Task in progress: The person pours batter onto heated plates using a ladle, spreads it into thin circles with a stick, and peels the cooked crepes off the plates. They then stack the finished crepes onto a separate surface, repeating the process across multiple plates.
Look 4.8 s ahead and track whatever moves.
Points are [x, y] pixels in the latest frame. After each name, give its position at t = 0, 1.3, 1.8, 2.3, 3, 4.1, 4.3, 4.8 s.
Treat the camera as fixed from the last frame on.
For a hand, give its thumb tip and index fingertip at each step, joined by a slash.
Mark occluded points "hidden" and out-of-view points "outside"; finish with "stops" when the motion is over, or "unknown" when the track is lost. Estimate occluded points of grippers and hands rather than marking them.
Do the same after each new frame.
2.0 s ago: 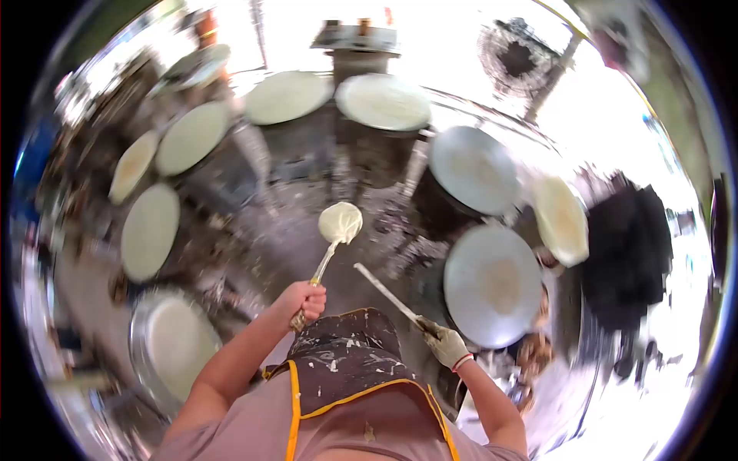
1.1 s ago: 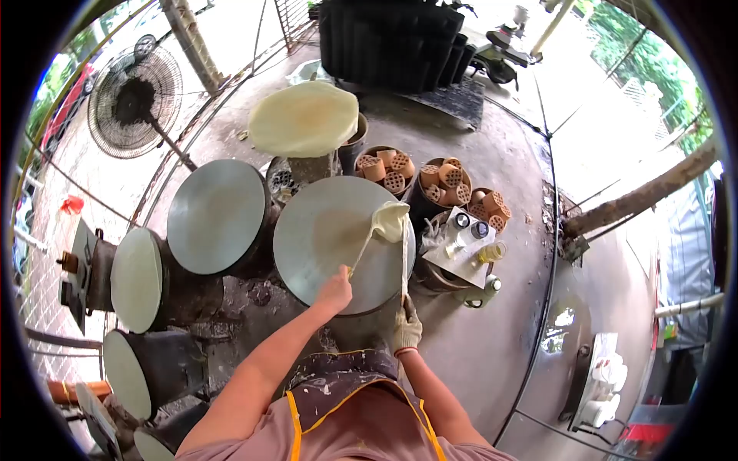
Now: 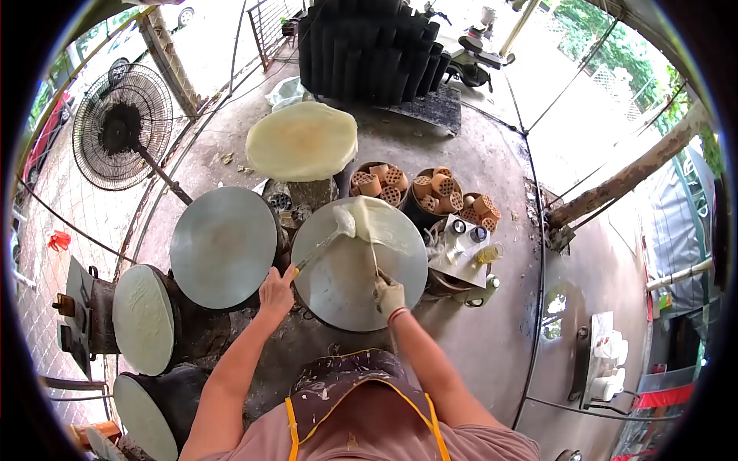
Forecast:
long-handled metal ladle: [322, 244] [276, 282] [292, 320] [336, 349] [337, 365] [258, 429] [288, 434] [393, 414]
flat wooden spreading stick: [378, 274] [374, 254] [389, 287] [403, 266] [411, 315] [371, 357] [363, 365] [425, 317]
left hand: [282, 285]/[291, 265] [297, 325]/[299, 319] [326, 363]/[321, 361] [355, 398]/[346, 392] [344, 410]/[333, 402] outside/[279, 455] outside/[310, 458] [410, 449]/[407, 441]
right hand: [382, 281]/[381, 274] [388, 258]/[384, 256] [402, 279]/[396, 283] [404, 267]/[397, 267] [421, 324]/[415, 321] [368, 363]/[368, 361] [371, 371]/[368, 369] [430, 330]/[429, 328]

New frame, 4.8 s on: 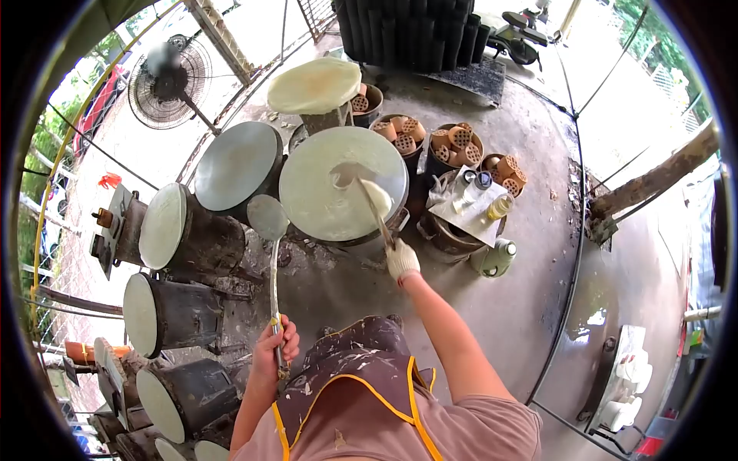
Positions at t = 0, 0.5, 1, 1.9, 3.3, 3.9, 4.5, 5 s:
long-handled metal ladle: [273, 277] [279, 261] [271, 265] [289, 242] [216, 137] [212, 142] [195, 145] [180, 159]
flat wooden spreading stick: [385, 234] [396, 200] [366, 213] [364, 207] [272, 170] [249, 167] [229, 154] [224, 161]
left hand: [279, 330]/[284, 323] [280, 317]/[285, 308] [271, 304]/[273, 299] [299, 274]/[295, 276] [209, 174]/[208, 169] [200, 167]/[203, 160] [180, 174]/[184, 159] [163, 186]/[167, 174]
right hand: [387, 249]/[390, 249] [397, 221]/[402, 211] [369, 222]/[370, 217] [374, 215]/[371, 212] [269, 180]/[275, 174] [241, 168]/[248, 169] [227, 158]/[232, 161] [223, 163]/[227, 159]

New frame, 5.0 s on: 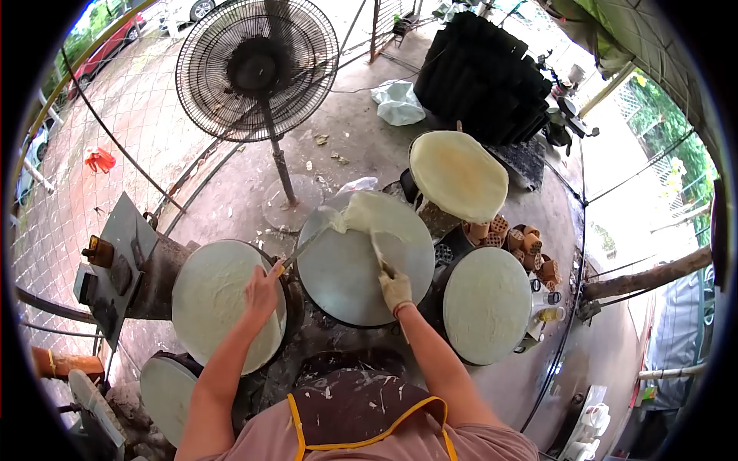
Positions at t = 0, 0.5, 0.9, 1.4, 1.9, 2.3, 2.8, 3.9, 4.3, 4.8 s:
long-handled metal ladle: [306, 243] [282, 269] [270, 281] [264, 351] [290, 377] [281, 391] [230, 423] [336, 431] [388, 412] [356, 397]
flat wooden spreading stick: [384, 267] [387, 268] [402, 260] [391, 235] [395, 278] [402, 310] [340, 357] [417, 342] [418, 333] [434, 264]
left hand: [268, 283]/[278, 263] [272, 318]/[268, 299] [293, 341]/[295, 330] [301, 387]/[297, 380] [326, 409]/[322, 402] [311, 428]/[309, 417] [252, 460]/[253, 450] outside/[355, 457] [400, 449]/[398, 441] [367, 443]/[366, 435]
right hand: [387, 273]/[387, 265] [393, 269]/[388, 268] [399, 259]/[392, 260] [405, 256]/[396, 255] [410, 273]/[406, 277] [416, 311]/[412, 312] [333, 364]/[329, 361] [414, 356]/[413, 354] [429, 349]/[428, 345] [437, 278]/[439, 269]

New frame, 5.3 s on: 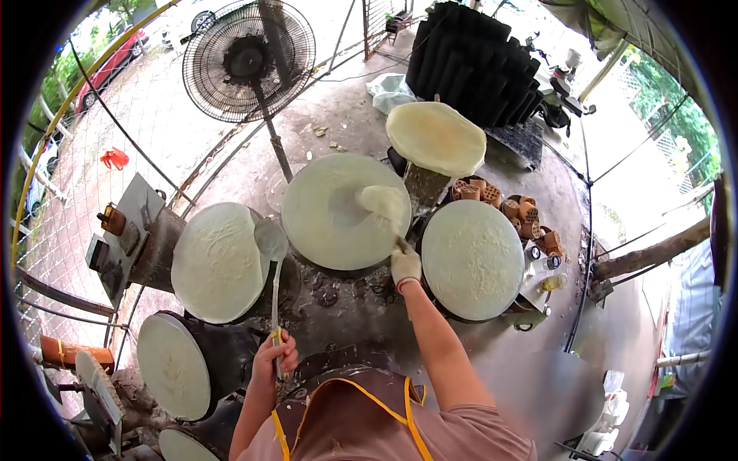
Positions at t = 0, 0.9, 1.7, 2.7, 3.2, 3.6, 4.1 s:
long-handled metal ladle: [276, 293] [294, 290] [319, 283] [251, 342] [173, 424] [162, 456] [145, 395]
flat wooden spreading stick: [399, 242] [401, 229] [391, 242] [352, 313] [160, 317] [131, 328] [243, 233]
large thin round crepe: [174, 365] [174, 365] [174, 365] [174, 365] [174, 365] [155, 377] [197, 265]
left hand: [282, 345]/[284, 338] [305, 340]/[304, 333] [334, 314]/[332, 319] [272, 374]/[274, 373] [193, 434]/[193, 432] [175, 459]/[175, 458] [157, 408]/[158, 404]
right hand: [394, 250]/[396, 244] [395, 233]/[393, 229] [395, 246]/[391, 240] [348, 322]/[342, 314] [166, 325]/[174, 320] [141, 342]/[146, 339] [234, 242]/[240, 239]

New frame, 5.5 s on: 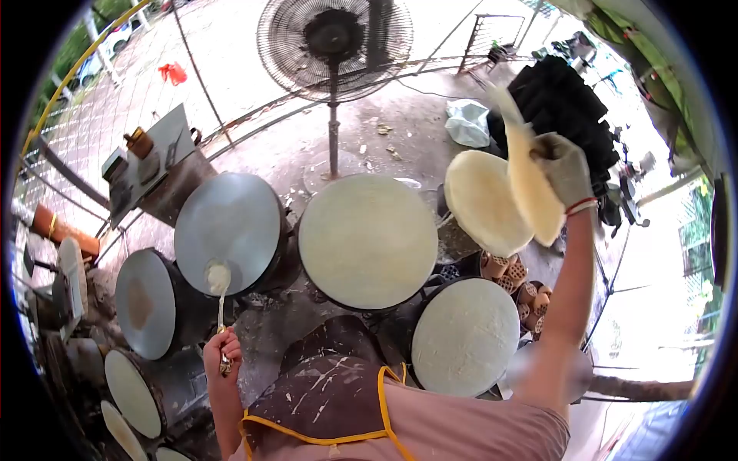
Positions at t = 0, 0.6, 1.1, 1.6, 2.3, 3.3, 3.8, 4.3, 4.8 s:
long-handled metal ladle: [220, 312] [232, 316] [186, 407] outside outside [175, 454] [186, 248] [215, 209] [184, 207]
flat wooden spreading stick: [521, 133] [463, 213] [278, 284] outside outside [215, 399] [259, 268] [246, 248] [244, 249]
large thin round crepe: [530, 179] [496, 200] [476, 199] stops
left hand: [223, 331]/[227, 328] [238, 337]/[241, 332] [211, 427]/[216, 424] outside outside outside [199, 297]/[196, 294] [207, 243]/[205, 237] [177, 241]/[175, 234]
right hand: [534, 154]/[534, 149] [480, 225]/[479, 223] [304, 301]/[295, 282] outside outside [231, 397]/[219, 393] [253, 275]/[253, 264] [243, 259]/[252, 252] [234, 251]/[241, 245]

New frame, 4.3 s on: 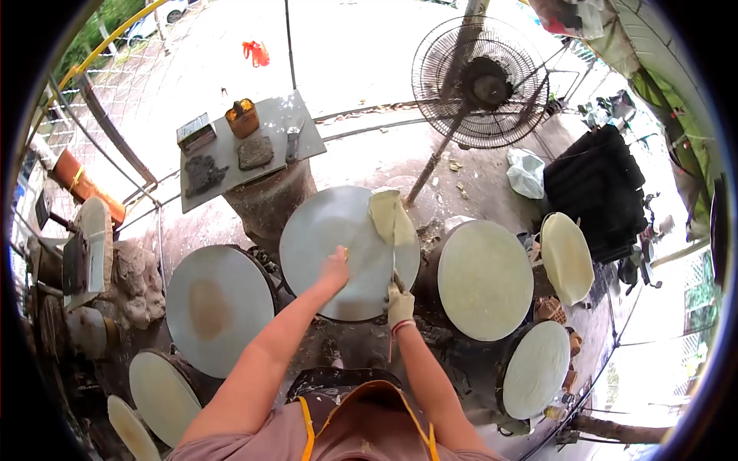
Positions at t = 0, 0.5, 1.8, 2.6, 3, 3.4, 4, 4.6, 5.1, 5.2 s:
long-handled metal ladle: [361, 228] [319, 215] [255, 258] [292, 303] [320, 339] [326, 340] [271, 339] [202, 402] [260, 415] [278, 415]
flat wooden spreading stick: [395, 277] [396, 278] [381, 257] [398, 267] [386, 266] [410, 264] [326, 343] [342, 342] [349, 351] [380, 337]
left hand: [344, 263]/[341, 255] [302, 252]/[299, 243] [260, 316]/[259, 306] [312, 353]/[303, 348] [335, 390]/[326, 383] [341, 390]/[330, 382] [282, 396]/[277, 383] [230, 442]/[228, 430] [284, 449]/[285, 440] [302, 449]/[303, 440]
right hand: [395, 289]/[399, 281] [386, 279]/[388, 273] [383, 260]/[380, 260] [405, 262]/[404, 266] [388, 267]/[381, 267] [408, 268]/[402, 269] [337, 354]/[333, 350] [334, 350]/[334, 350] [357, 362]/[358, 357] [382, 351]/[382, 348]

